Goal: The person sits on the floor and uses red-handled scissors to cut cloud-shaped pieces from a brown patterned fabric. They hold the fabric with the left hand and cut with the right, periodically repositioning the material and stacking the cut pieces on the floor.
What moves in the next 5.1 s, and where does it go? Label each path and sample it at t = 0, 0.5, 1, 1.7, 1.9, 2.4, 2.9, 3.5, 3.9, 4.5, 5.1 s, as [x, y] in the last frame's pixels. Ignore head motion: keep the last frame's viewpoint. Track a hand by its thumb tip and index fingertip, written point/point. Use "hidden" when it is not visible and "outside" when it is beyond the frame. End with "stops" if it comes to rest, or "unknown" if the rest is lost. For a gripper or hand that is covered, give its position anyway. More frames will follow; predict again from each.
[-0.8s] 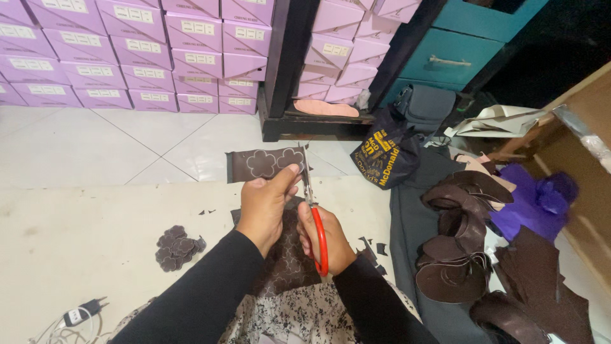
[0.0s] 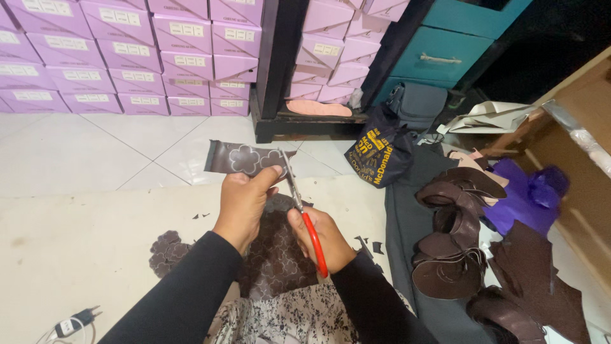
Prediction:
red-handled scissors: [305, 214] [307, 211] [308, 212] [318, 205] [316, 212] [312, 216] [312, 214] [310, 216] [311, 218] [334, 192] [331, 194]
brown fabric strip with flower outlines: [248, 161] [255, 162] [257, 165] [280, 162] [278, 173] [282, 184] [283, 186] [283, 186] [273, 184] [290, 208] [267, 156]
left hand: [278, 169]/[279, 176] [285, 172]/[280, 186] [287, 174]/[273, 194] [288, 179]/[289, 201] [274, 175]/[269, 167] [288, 181]/[289, 187] [286, 178]/[291, 184] [283, 177]/[288, 183] [277, 185]/[279, 187] [295, 203]/[282, 164] [290, 179]/[291, 180]
right hand: [293, 211]/[299, 234] [298, 209]/[297, 228] [298, 210]/[294, 228] [308, 204]/[306, 218] [305, 215]/[308, 227] [304, 221]/[298, 235] [304, 215]/[300, 231] [302, 214]/[303, 235] [302, 219]/[303, 236] [305, 206]/[315, 204] [306, 202]/[314, 206]

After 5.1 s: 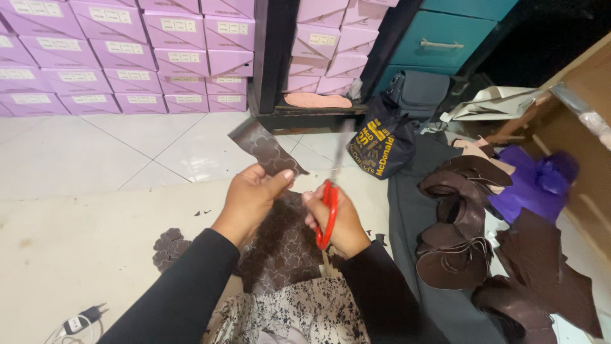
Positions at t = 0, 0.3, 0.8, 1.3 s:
red-handled scissors: [332, 187] [306, 203] [319, 200] [316, 201]
left hand: [290, 173]/[291, 174] [277, 165]/[280, 166] [295, 164]/[297, 163] [295, 165]/[297, 160]
right hand: [307, 196]/[316, 199] [288, 209]/[291, 221] [309, 200]/[303, 218] [306, 202]/[303, 217]

